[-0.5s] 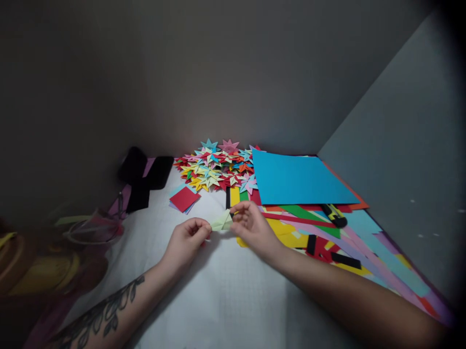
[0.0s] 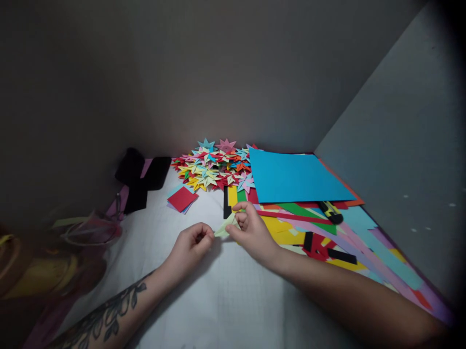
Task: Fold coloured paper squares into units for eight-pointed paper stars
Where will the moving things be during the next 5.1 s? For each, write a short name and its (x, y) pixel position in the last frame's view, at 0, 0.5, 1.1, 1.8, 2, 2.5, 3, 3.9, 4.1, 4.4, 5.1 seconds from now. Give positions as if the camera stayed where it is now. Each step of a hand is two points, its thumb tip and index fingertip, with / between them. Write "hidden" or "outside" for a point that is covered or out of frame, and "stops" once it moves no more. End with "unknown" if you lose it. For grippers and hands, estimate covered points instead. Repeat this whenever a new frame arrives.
pale green folded paper: (226, 227) (218, 225) (216, 230) (220, 232) (219, 230) (219, 233) (217, 238) (214, 241) (220, 241) (218, 231) (219, 231)
left hand: (213, 236)/(212, 242) (216, 232)/(213, 239) (218, 237)/(215, 243) (217, 235)/(215, 239) (216, 234)/(216, 234) (217, 235)/(215, 238) (208, 237)/(211, 239) (219, 244)/(212, 236) (220, 244)/(222, 248) (209, 233)/(210, 235) (212, 233)/(209, 229)
right hand: (228, 225)/(233, 211) (221, 234)/(225, 215) (220, 235)/(228, 239) (220, 236)/(226, 238) (221, 234)/(226, 234) (221, 236)/(225, 234) (229, 236)/(226, 236) (224, 239)/(223, 246) (224, 238)/(224, 245) (230, 228)/(230, 235) (224, 236)/(222, 227)

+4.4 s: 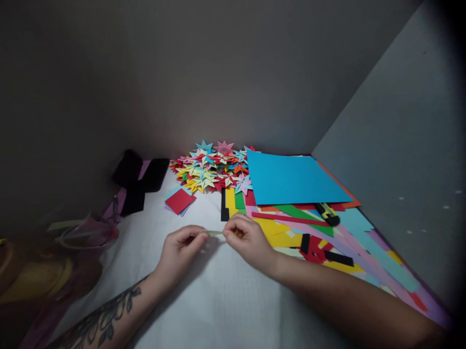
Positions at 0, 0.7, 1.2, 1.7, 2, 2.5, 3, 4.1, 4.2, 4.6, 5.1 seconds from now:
pale green folded paper: (216, 234) (217, 233) (220, 235) (216, 241) (213, 228) (211, 231) (213, 243) (218, 247) (218, 247) (216, 241) (218, 247)
left hand: (206, 235)/(207, 238) (210, 236)/(206, 231) (210, 237)/(212, 235) (214, 243)/(218, 242) (210, 231)/(210, 239) (210, 232)/(202, 235) (209, 243)/(205, 244) (215, 245)/(217, 247) (216, 246)/(217, 250) (214, 240)/(214, 245) (215, 241)/(216, 249)
right hand: (227, 231)/(227, 238) (221, 238)/(220, 229) (229, 233)/(219, 224) (222, 238)/(226, 240) (221, 236)/(223, 235) (220, 234)/(219, 235) (218, 239)/(218, 240) (222, 242)/(222, 244) (221, 242)/(223, 245) (218, 245)/(216, 243) (223, 241)/(223, 240)

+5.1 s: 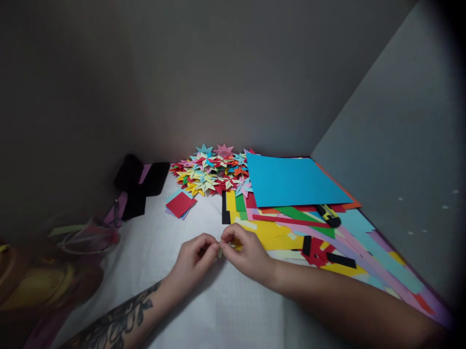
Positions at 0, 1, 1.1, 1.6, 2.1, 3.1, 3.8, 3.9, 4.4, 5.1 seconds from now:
pale green folded paper: (220, 250) (214, 244) (214, 241) (212, 245) (216, 250) (203, 225) (204, 230) (205, 223) stops
left hand: (217, 245)/(217, 253) (208, 239)/(208, 247) (207, 237)/(206, 245) (218, 245)/(215, 247) (215, 242)/(214, 238) (205, 239)/(214, 230) (206, 251)/(210, 245) (204, 251)/(209, 247) (183, 222)/(186, 222) (184, 207)/(182, 211)
right hand: (224, 244)/(224, 243) (224, 241)/(225, 237) (226, 238)/(226, 234) (222, 243)/(223, 238) (223, 248)/(224, 245) (213, 222)/(208, 223) (212, 233)/(203, 223) (213, 237)/(203, 228) (212, 255)/(202, 238) (209, 266)/(201, 235)

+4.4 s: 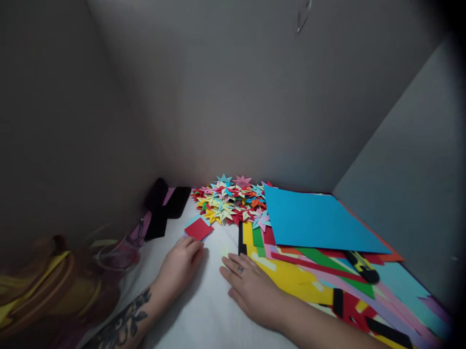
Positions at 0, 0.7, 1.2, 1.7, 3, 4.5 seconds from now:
left hand: (202, 248)/(204, 249) (203, 233)/(200, 236) (204, 235)/(201, 234) unknown
right hand: (229, 292)/(219, 270) (225, 304)/(218, 265) unknown

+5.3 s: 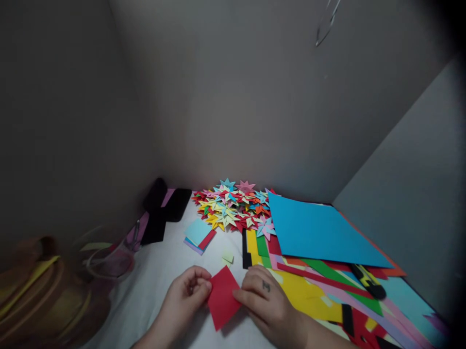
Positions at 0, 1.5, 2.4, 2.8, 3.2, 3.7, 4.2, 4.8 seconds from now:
red paper square: (224, 297) (232, 290) (232, 291) (231, 288) (228, 283) (229, 286) (230, 290) (230, 292)
left hand: (217, 282)/(211, 282) (225, 299)/(227, 305) (224, 297)/(216, 311) (226, 300)/(222, 306) (224, 299)/(223, 303) (222, 294)/(220, 309) (222, 296)/(210, 313) (223, 295)/(210, 315)
right hand: (246, 299)/(233, 296) (241, 288)/(244, 293) (243, 288)/(250, 292) (240, 290)/(241, 290) (239, 293)/(240, 295) (243, 289)/(249, 289) (243, 289)/(252, 294) (242, 289)/(252, 287)

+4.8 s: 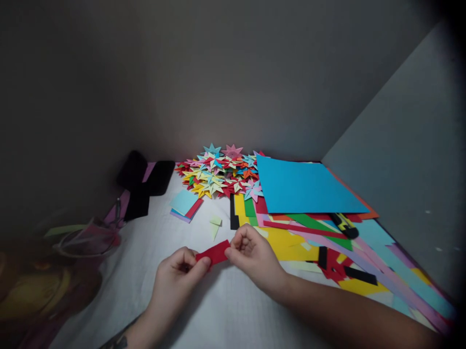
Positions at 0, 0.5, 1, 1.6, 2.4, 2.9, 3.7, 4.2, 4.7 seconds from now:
red paper square: (214, 254) (214, 255) (214, 255) (216, 264) (220, 265) (208, 246) (212, 249) (220, 245) (218, 248)
left hand: (207, 258)/(195, 276) (209, 258)/(196, 271) (210, 257)/(194, 255) (214, 267)/(208, 249) (210, 271)/(211, 265) (202, 253)/(196, 246) (205, 255)/(200, 243) (207, 253)/(202, 239) (207, 252)/(204, 238)
right hand: (226, 250)/(236, 247) (226, 252)/(222, 241) (226, 252)/(222, 242) (224, 260)/(214, 253) (225, 267)/(210, 256) (238, 239)/(234, 226) (225, 255)/(221, 236) (231, 246)/(228, 232) (231, 249)/(225, 235)

